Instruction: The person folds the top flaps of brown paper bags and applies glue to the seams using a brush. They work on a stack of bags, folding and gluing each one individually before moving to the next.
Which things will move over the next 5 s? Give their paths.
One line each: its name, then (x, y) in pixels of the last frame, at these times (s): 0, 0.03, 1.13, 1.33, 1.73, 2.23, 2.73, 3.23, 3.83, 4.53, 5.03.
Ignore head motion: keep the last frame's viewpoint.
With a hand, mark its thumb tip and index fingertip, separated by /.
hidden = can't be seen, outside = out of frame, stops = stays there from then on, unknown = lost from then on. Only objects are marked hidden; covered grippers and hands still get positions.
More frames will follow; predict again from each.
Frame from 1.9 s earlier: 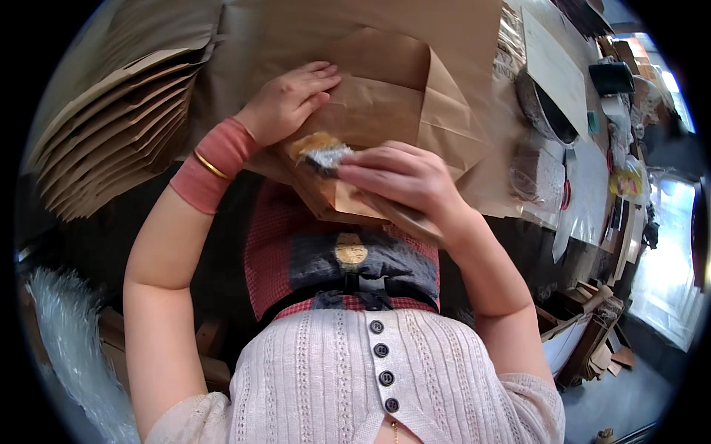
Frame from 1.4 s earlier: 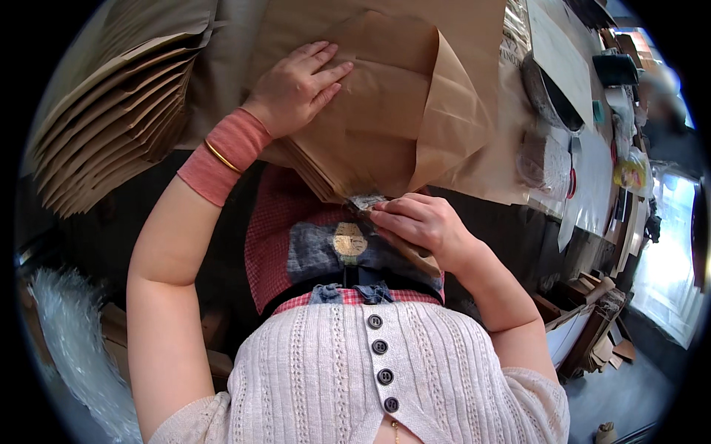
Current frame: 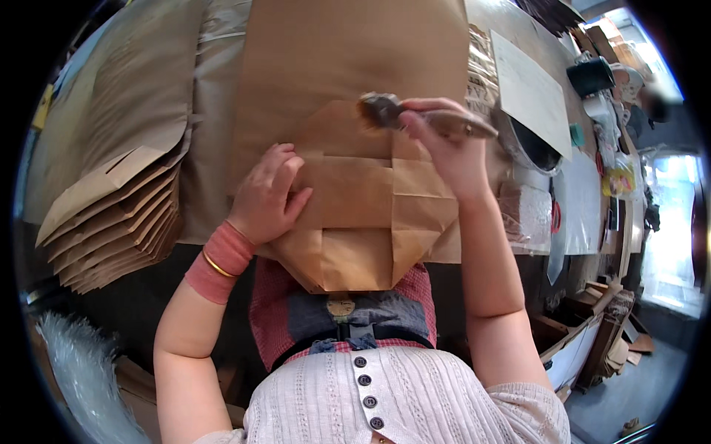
wooden-handled glue brush: (420, 118) (382, 131) (536, 197) stops
brown paper bag: (350, 122) (350, 122) (357, 117) (354, 124) (356, 143) (357, 146) (354, 141) (355, 131) (350, 119) (112, 111) (134, 93)
left hand: (305, 187)/(305, 164) (305, 188)/(302, 165) (286, 142)/(288, 114) (274, 159)/(277, 152) (277, 221)/(301, 192) (295, 265)/(306, 239) (302, 192)/(289, 193) (328, 203)/(313, 178) (371, 218)/(385, 185) (84, 194)/(92, 167) (129, 219)/(140, 172)
right hand: (389, 120)/(389, 115) (369, 129)/(369, 122) (430, 170)/(431, 147) (427, 170)/(429, 165) (429, 231)/(402, 203) (411, 258)/(409, 237) (404, 203)/(415, 203) (399, 205)/(412, 179) (450, 195)/(471, 163) (400, 192)/(393, 175) (441, 188)/(448, 163)

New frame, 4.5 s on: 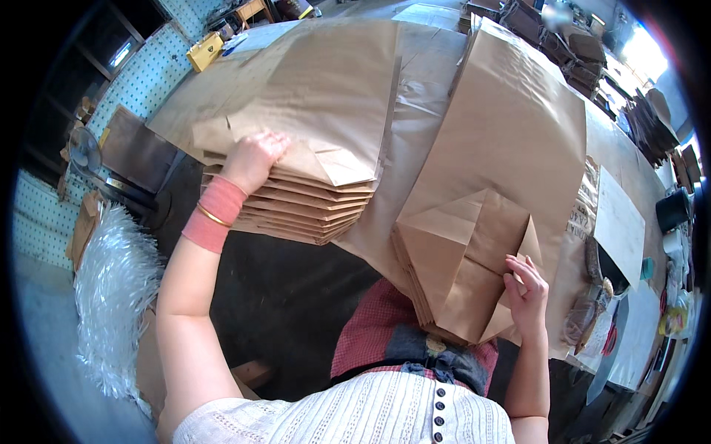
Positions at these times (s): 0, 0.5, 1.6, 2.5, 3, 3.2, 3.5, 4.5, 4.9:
brown paper bag: (500, 178) (500, 178) (498, 222) (503, 225) (495, 228) (493, 228) (497, 238) (497, 228) (500, 228)
left hand: (270, 153)/(287, 140) (324, 197)/(355, 174) (423, 272)/(435, 219) (449, 223)/(463, 218) (484, 206)/(482, 205) (482, 202)/(481, 199) (492, 215)/(491, 210) (428, 262)/(451, 244) (437, 260)/(447, 243)
right hand: (508, 275)/(508, 262) (534, 284)/(544, 267) (486, 302)/(519, 260) (461, 231)/(465, 231) (513, 229)/(515, 217) (490, 292)/(488, 280) (498, 312)/(513, 283) (519, 311)/(515, 293) (513, 286)/(514, 286)

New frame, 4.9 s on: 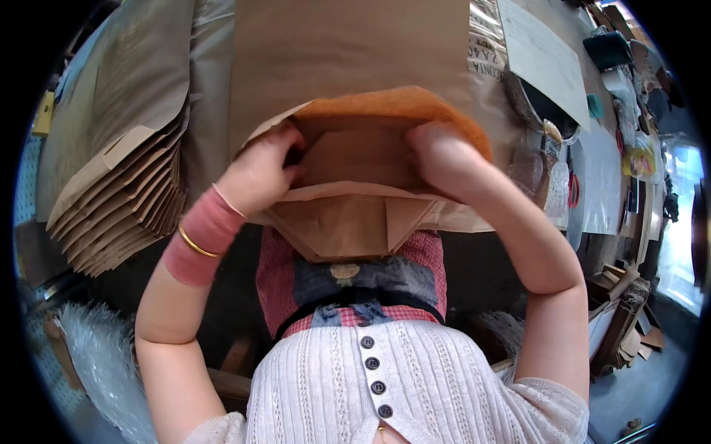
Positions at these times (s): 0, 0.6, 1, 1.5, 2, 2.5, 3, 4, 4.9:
wooden-handled glue brush: (549, 159) (573, 154) (578, 125) (602, 129) (342, 137) (462, 162) (363, 167) (416, 170) (405, 101)
brown paper bag: (353, 100) (357, 71) (359, 70) (361, 65) (342, 97) (352, 102) (349, 101) (351, 101) (344, 111)
left hand: (295, 175)/(299, 149) (295, 205)/(300, 155) (281, 213)/(293, 161) (296, 215)/(294, 144) (319, 217)/(300, 114) (316, 210)/(312, 124) (295, 211)/(288, 179) (307, 142)/(296, 137) (271, 143)/(256, 104)
right hand: (416, 160)/(419, 158) (563, 171)/(567, 157) (575, 117)/(572, 120) (615, 129)/(609, 125) (325, 135)/(325, 143) (445, 153)/(446, 158) (376, 182)/(364, 162) (405, 163)/(408, 163) (443, 109)/(416, 91)

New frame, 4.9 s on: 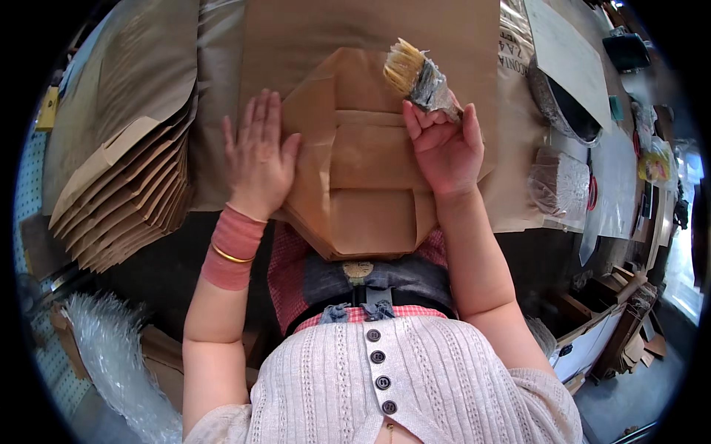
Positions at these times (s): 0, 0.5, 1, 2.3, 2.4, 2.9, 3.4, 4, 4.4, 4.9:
wooden-handled glue brush: (435, 93) (413, 108) (439, 256) (453, 277) (444, 262) (493, 115) (410, 75) (541, 143) (573, 169) (573, 169)
brown paper bag: (367, 100) (369, 111) (373, 114) (373, 114) (373, 114) (373, 114) (373, 114) (373, 114) (379, 72) (375, 92)
left hand: (288, 131)/(272, 89) (320, 171)/(329, 119) (336, 164)/(337, 112) (322, 135)/(332, 110) (324, 134)/(334, 110) (326, 143)/(333, 120) (324, 149)/(313, 126) (322, 148)/(314, 125) (304, 121)/(303, 94) (286, 135)/(299, 123)
right hand: (473, 104)/(446, 83) (451, 117)/(425, 103) (440, 271)/(428, 246) (446, 286)/(444, 270) (437, 269)/(436, 251) (480, 111)/(478, 108) (388, 75)/(391, 64) (533, 149)/(536, 114) (518, 185)/(516, 151) (466, 157)/(454, 139)

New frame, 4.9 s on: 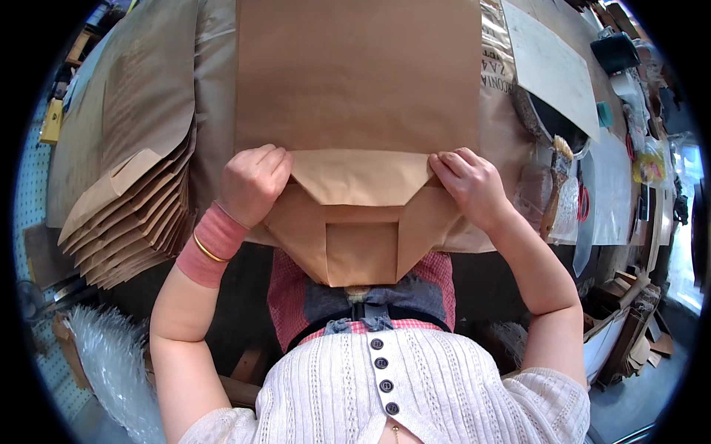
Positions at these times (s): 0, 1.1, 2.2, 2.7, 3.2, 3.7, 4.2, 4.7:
brown paper bag: (358, 122) (354, 125) (355, 113) (222, 40) (126, 135) (138, 96) stops
brown paper bag: hidden (359, 254) (359, 254) (359, 254) (359, 254) (359, 254) (351, 119) (349, 123)
left hand: (276, 168)/(287, 157) (301, 188)/(289, 188) (338, 218)/(327, 157) (217, 123)/(207, 107) (113, 201)/(119, 182) (174, 209)/(183, 172) (268, 154)/(266, 155) (325, 216)/(295, 149)
right hand: (447, 180)/(435, 163) (419, 192)/(429, 187) (415, 201)/(438, 152) (418, 185)/(409, 154) (397, 191)/(388, 177) (459, 169)/(464, 144) (441, 156)/(435, 147) (380, 219)/(399, 148)

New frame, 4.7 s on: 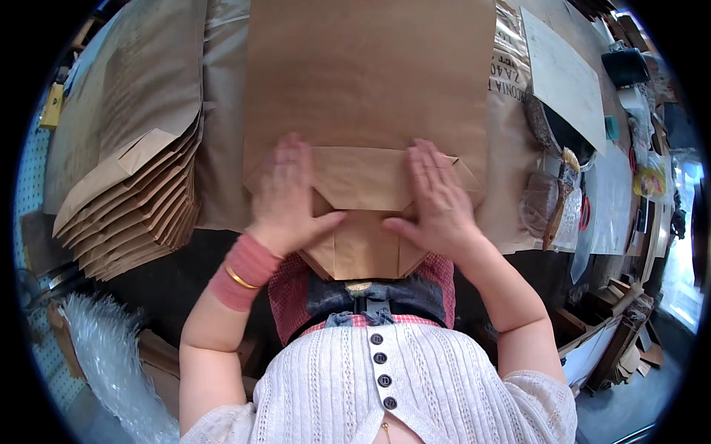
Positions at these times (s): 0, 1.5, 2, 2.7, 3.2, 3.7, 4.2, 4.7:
wooden-handled glue brush: (563, 193) (563, 193) (563, 193) (563, 193) (563, 193) (596, 163) (591, 170) (592, 189)
brown paper bag: (367, 120) (370, 130) (372, 130) (372, 118) (377, 108) (385, 85) (379, 88) (382, 106)
left hand: (335, 212)/(309, 142) (349, 100)/(351, 89) (366, 193)/(364, 191) (302, 198)/(325, 156) (314, 193)/(312, 159) (311, 218)/(313, 162) (303, 220)/(302, 174) (335, 237)/(326, 128)
right hand: (392, 218)/(415, 149) (395, 136)/(391, 123) (428, 204)/(422, 185) (443, 233)/(437, 214) (479, 194)/(476, 177) (586, 160)/(586, 160) (585, 174)/(585, 164) (621, 191)/(608, 179)

